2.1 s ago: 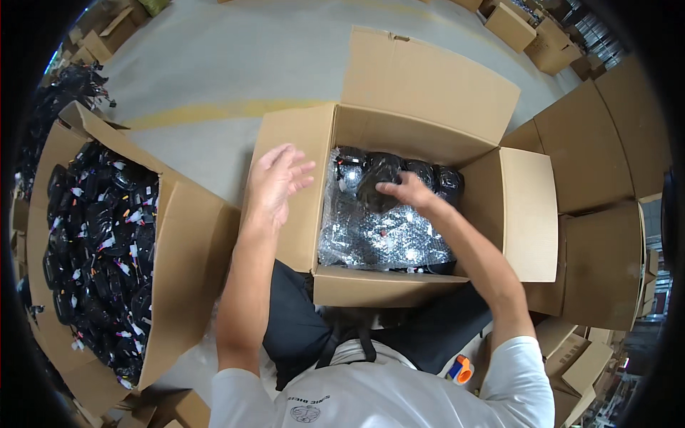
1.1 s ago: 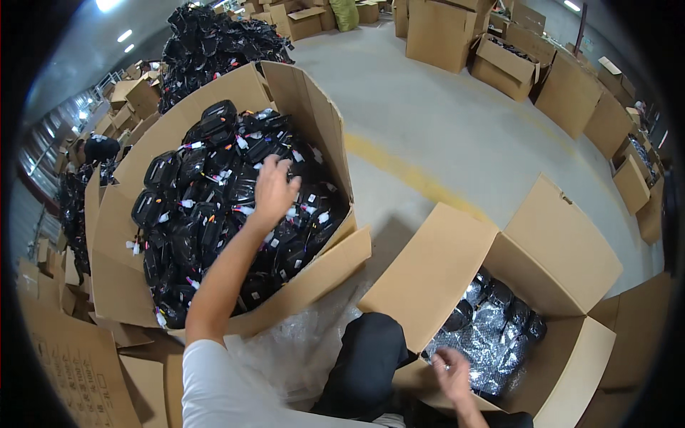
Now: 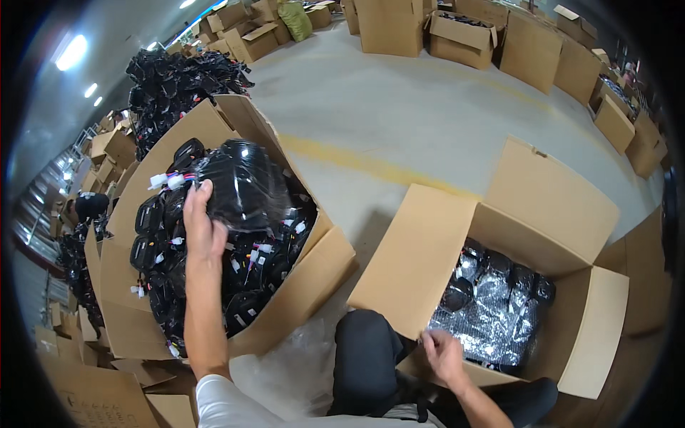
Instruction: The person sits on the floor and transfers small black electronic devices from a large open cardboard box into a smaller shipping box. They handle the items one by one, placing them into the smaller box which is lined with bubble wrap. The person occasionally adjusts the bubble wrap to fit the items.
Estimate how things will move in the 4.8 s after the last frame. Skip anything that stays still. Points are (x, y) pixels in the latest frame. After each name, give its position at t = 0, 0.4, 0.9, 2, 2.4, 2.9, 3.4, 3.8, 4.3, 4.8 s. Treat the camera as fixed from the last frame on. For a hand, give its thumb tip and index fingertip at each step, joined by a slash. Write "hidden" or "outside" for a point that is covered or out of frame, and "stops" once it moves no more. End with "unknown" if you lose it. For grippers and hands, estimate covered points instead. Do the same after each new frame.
black plastic-wrapped device: (246, 171) (473, 236) (491, 294) (485, 302) stops
black plastic-wrapped device: (242, 196) (453, 258) (468, 240) (514, 295) (515, 315) (510, 311) stops
black plastic-wrapped device: hidden hidden hidden hidden hidden (226, 226) (226, 226) (225, 226) (190, 189) (460, 239)
left hand: (210, 182)/(215, 169) (445, 276)/(425, 220) (442, 211)/(431, 197) (500, 273)/(497, 265) (499, 267)/(496, 256) (297, 227)/(289, 206) (243, 251)/(251, 225) (243, 240)/(241, 217) (165, 189)/(172, 183) (400, 253)/(424, 229)
right hand: (424, 335)/(426, 335) (486, 277)/(466, 265) (503, 282)/(498, 283) (525, 285)/(514, 283) (515, 303)/(518, 313) (493, 310)/(498, 302) (460, 337)/(467, 328) (462, 335)/(468, 326) (456, 334)/(461, 326) (436, 323)/(473, 261)

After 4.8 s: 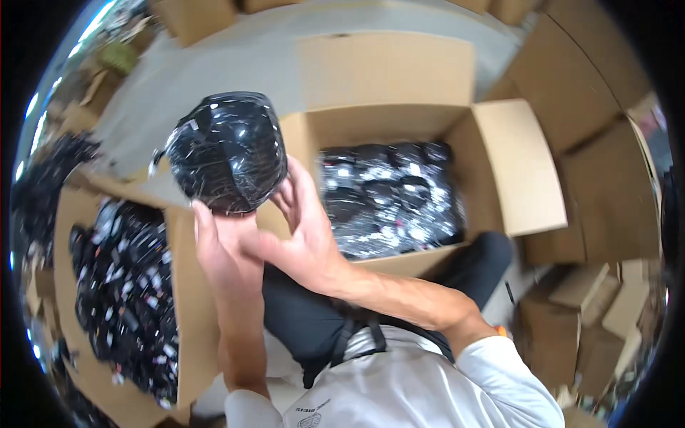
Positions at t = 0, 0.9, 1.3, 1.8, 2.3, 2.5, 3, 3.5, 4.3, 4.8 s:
black plastic-wrapped device: (227, 152) (452, 188) stops
black plastic-wrapped device: hidden hidden (149, 246) (134, 220) (354, 149) (388, 219) (353, 242) stops
black plastic-wrapped device: hidden hidden hidden hidden (157, 241) (161, 237) (126, 277) (287, 204) (402, 236) (404, 223)
left hand: (194, 197)/(214, 164) (150, 251)/(154, 246) (151, 265)/(140, 243) (145, 239)/(145, 222) (170, 263)/(165, 255) (170, 265)/(164, 264) (115, 278)/(107, 287) (235, 193)/(253, 187) (291, 210)/(285, 203) (268, 223)/(263, 214)
right hand: (252, 241)/(276, 162) (449, 195)/(453, 171) (460, 195)/(458, 175) (307, 234)/(301, 194) (373, 171)/(381, 149) (388, 219)/(392, 210) (366, 244)/(378, 239) (326, 220)/(303, 193) (398, 219)/(394, 225) (413, 226)/(415, 216)

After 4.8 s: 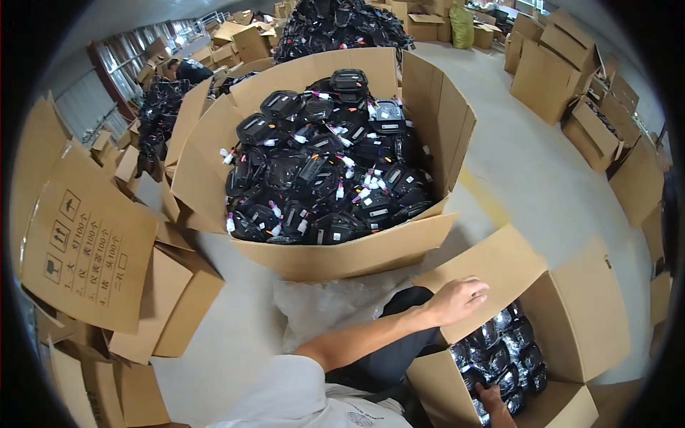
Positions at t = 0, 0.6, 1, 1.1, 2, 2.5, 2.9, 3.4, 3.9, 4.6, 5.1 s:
black plastic-wrapped device: hidden (320, 175) (335, 146) (358, 139) (582, 352) (477, 410) (473, 405) (479, 403) stops
black plastic-wrapped device: hidden (318, 186) (330, 161) (349, 153) (556, 327) (543, 327) (543, 335) (534, 381) (488, 426) stops
bubble wrap sheet: hidden hidden hidden hidden hidden hidden hidden hidden hidden (391, 314) (342, 308)
left hand: (485, 299)/(487, 290) (326, 193)/(327, 175) (340, 170)/(333, 148) (356, 169)/(352, 137) (549, 319)/(555, 311) (540, 320)/(543, 315) (545, 328)/(545, 326) (520, 387)/(518, 375) (498, 402)/(497, 397) (507, 315)/(514, 305) (352, 329)/(346, 317)
right hand: (474, 390)/(482, 387) (478, 380)/(485, 370) (484, 385)/(493, 377) (489, 377)/(497, 369) (587, 364)/(591, 354) (487, 407)/(488, 403) (476, 411)/(488, 404) (544, 385)/(537, 378) (490, 425)/(504, 423) outside (492, 427)/(500, 421)

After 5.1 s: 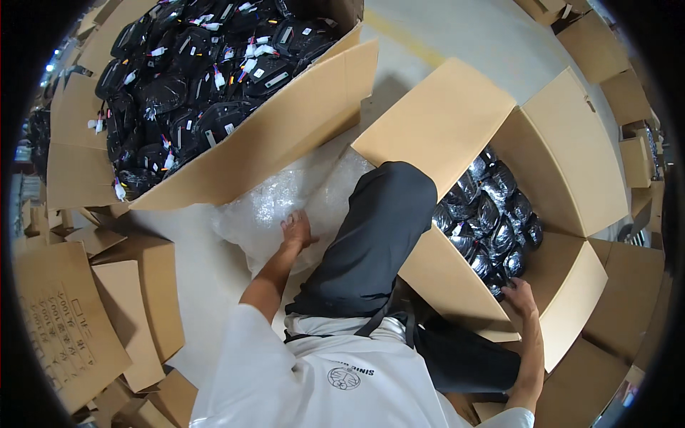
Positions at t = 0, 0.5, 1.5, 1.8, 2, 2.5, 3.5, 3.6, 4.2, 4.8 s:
bubble wrap sheet: (289, 209) (295, 188) (540, 188) (566, 200) (618, 210) (495, 207) (489, 216) stops
black plastic-wrapped device: hidden hidden hidden hidden hidden hidden hidden hidden (202, 12) outside
left hand: (310, 227)/(299, 216) (251, 149)/(258, 145) (435, 86)/(448, 73) (544, 45)/(550, 45) (566, 116)/(590, 123) (441, 198)/(436, 197) (226, 21)/(221, 9) (223, 17)/(219, 5) outside outside
right hand: (504, 289)/(509, 280) (514, 249)/(522, 232) (631, 198)/(635, 187) (632, 229)/(631, 220) (620, 290)/(621, 283) (512, 282)/(510, 283) (453, 273)/(461, 258) (452, 274)/(461, 261) (446, 274)/(461, 266) (452, 219)/(455, 199)

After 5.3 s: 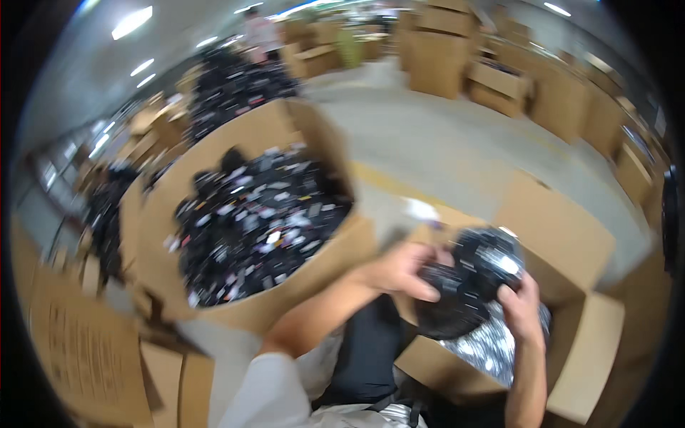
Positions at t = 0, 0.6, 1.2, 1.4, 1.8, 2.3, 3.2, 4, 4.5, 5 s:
black plastic-wrapped device: (488, 260) (516, 302) (482, 275) (482, 276) (482, 272) stops
black plastic-wrapped device: (449, 302) (449, 206) (457, 204) (467, 209) (505, 222) (502, 282) (510, 284) stops
black plastic-wrapped device: hidden hidden hidden hidden hidden hidden (275, 185) (426, 221) (562, 263) (528, 303)
black plastic-wrapped device: hidden hidden hidden hidden hidden hidden (277, 202) (389, 200) (495, 274) (490, 267)
left hand: (429, 296)/(445, 265) (425, 201)/(435, 200) (431, 192)/(442, 191) (443, 199)/(453, 198) (488, 232)/(492, 234) (492, 251)/(494, 255) (298, 210)/(279, 185) (392, 212)/(398, 193) (505, 256)/(505, 258) (498, 248)/(499, 252)
right hand: (499, 280)/(494, 259) (524, 289)/(520, 295) (488, 275)/(486, 280) (488, 277)/(492, 284) (516, 234)/(510, 232) (516, 284)/(515, 289) (528, 340)/(535, 333) (454, 266)/(426, 262) (575, 267)/(567, 265) (535, 306)/(535, 308)

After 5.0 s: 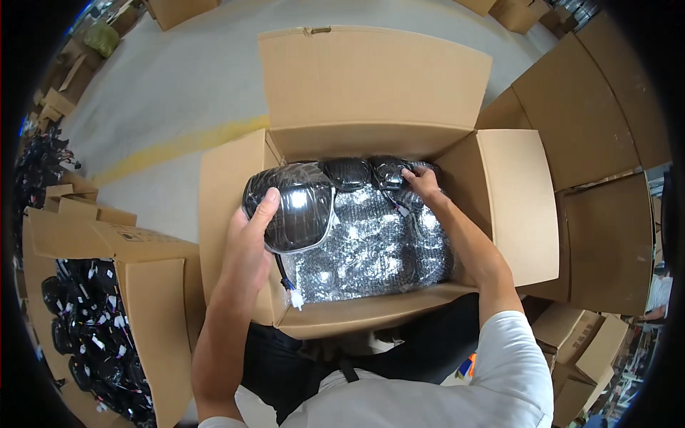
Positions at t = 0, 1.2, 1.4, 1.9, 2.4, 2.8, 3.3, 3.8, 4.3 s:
black plastic-wrapped device: (289, 208) (433, 175) (431, 166) (435, 174) stops
black plastic-wrapped device: hidden hidden hidden hidden hidden hidden (117, 301) (44, 287) hidden
left hand: (272, 189)/(285, 182) (332, 194)/(328, 190) (301, 200)/(300, 190) (119, 324)/(112, 316) (136, 303)/(120, 292) (132, 296)/(111, 284) (122, 295)/(115, 296) (35, 303)/(35, 299) unknown
right hand: (402, 170)/(404, 170) (433, 168)/(442, 164) (434, 168)/(443, 166) (436, 230)/(437, 220) (440, 245)/(441, 232) (442, 240)/(442, 233) (439, 245)/(440, 235) (442, 249)/(445, 247) (433, 262)/(439, 253)

